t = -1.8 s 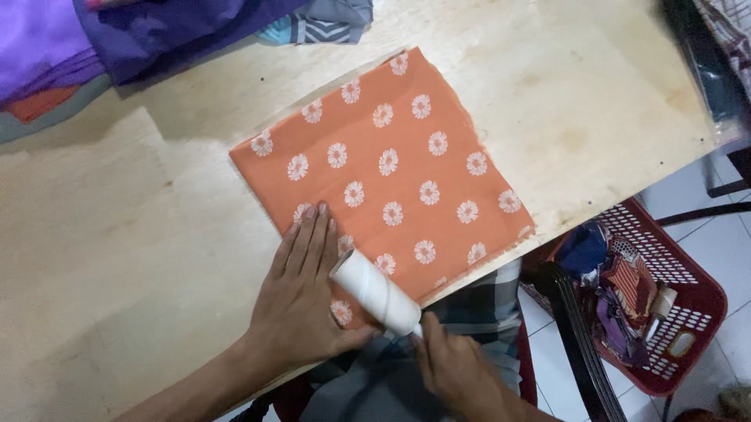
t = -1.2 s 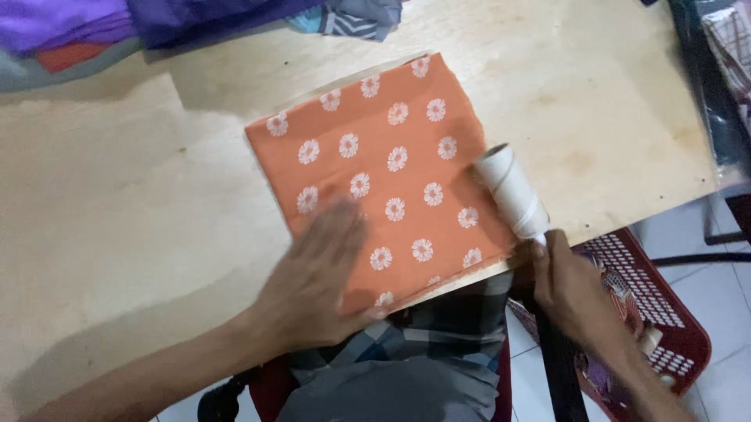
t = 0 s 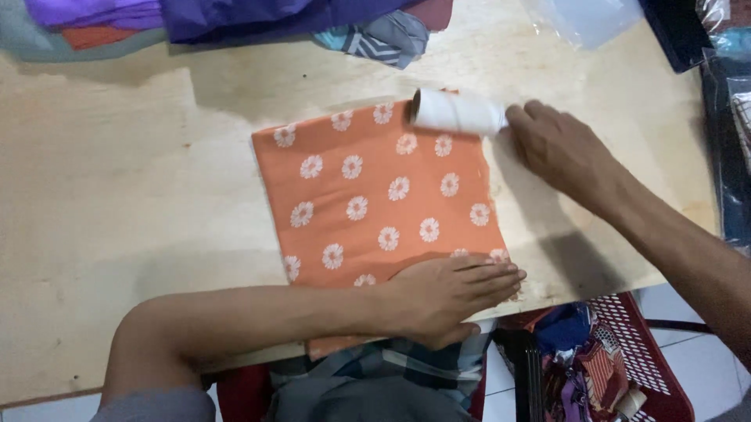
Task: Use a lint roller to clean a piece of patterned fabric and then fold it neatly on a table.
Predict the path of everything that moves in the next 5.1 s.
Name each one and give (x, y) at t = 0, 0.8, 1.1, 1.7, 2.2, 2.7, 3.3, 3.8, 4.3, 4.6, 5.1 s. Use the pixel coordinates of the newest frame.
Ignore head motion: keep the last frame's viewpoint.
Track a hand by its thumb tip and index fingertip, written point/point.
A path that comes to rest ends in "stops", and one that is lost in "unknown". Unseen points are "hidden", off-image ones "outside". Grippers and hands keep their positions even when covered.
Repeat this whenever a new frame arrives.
white lint roller: (475, 115) (441, 178) (441, 118) (411, 234) (375, 155) (355, 174) (327, 168) (296, 103) (390, 241) (358, 151) (339, 106)
left hand: (471, 332)/(516, 290) (470, 330)/(519, 289) (472, 333)/(523, 289) (444, 329)/(485, 285) (431, 336)/(475, 290) (436, 340)/(476, 291) (435, 339)/(480, 282) (438, 339)/(474, 288) (428, 347)/(476, 293) (426, 343)/(477, 287) (429, 346)/(479, 293)
right hand: (512, 134)/(524, 134) (477, 189)/(478, 169) (476, 130)/(484, 118) (451, 227)/(442, 208) (419, 156)/(412, 141) (399, 176)/(390, 158) (365, 166)/(373, 156) (335, 108)/(351, 102) (441, 244)/(423, 215) (400, 150)/(399, 135) (380, 113)/(382, 97)

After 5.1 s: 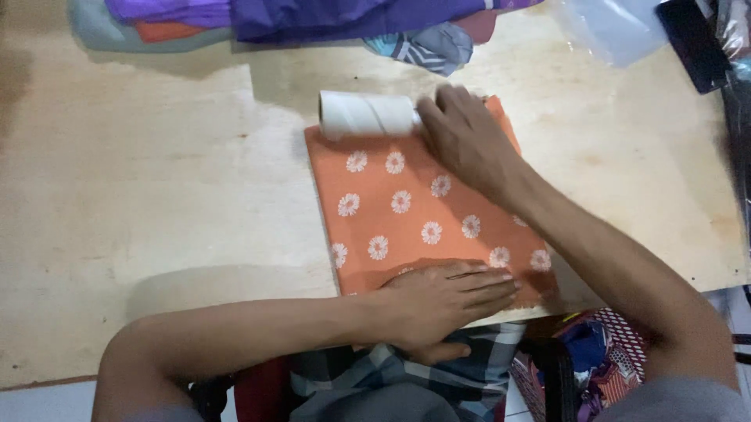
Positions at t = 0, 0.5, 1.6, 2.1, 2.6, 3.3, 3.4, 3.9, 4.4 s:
white lint roller: (385, 116) (447, 218) (505, 250) (506, 116) (476, 211) (543, 241) (535, 244) (501, 272) (611, 224)
left hand: (458, 351)/(510, 300) (454, 347)/(504, 296) (450, 351)/(507, 296) (452, 346)/(512, 293) (416, 194)/(420, 148) (406, 240)/(400, 167) (407, 242)/(402, 170) (415, 290)/(414, 203) (409, 215)/(407, 159)
right hand: (422, 125)/(426, 110) (487, 219)/(484, 210) (542, 264)/(540, 249) (536, 139)/(545, 137) (474, 258)/(489, 262) (529, 279)/(539, 309) (528, 285)/(537, 304) (494, 317)/(508, 332) (591, 259)/(602, 279)

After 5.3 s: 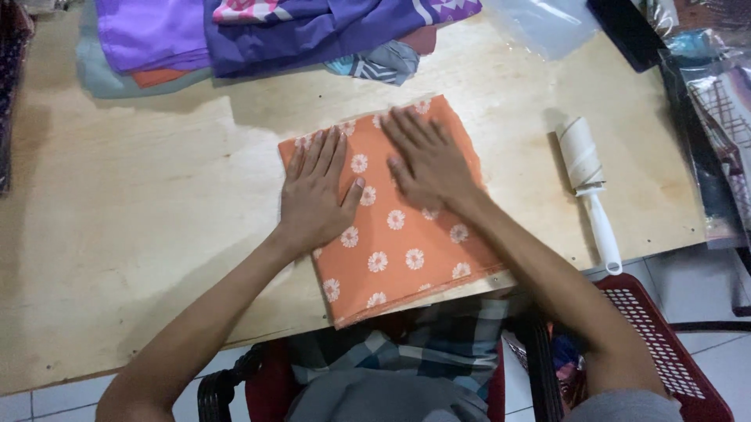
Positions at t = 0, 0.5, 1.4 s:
left hand: (361, 181)/(343, 137) (367, 201)/(345, 159) (325, 170)/(320, 153)
right hand: (389, 159)/(382, 120) (409, 165)/(404, 130) (431, 183)/(432, 149)

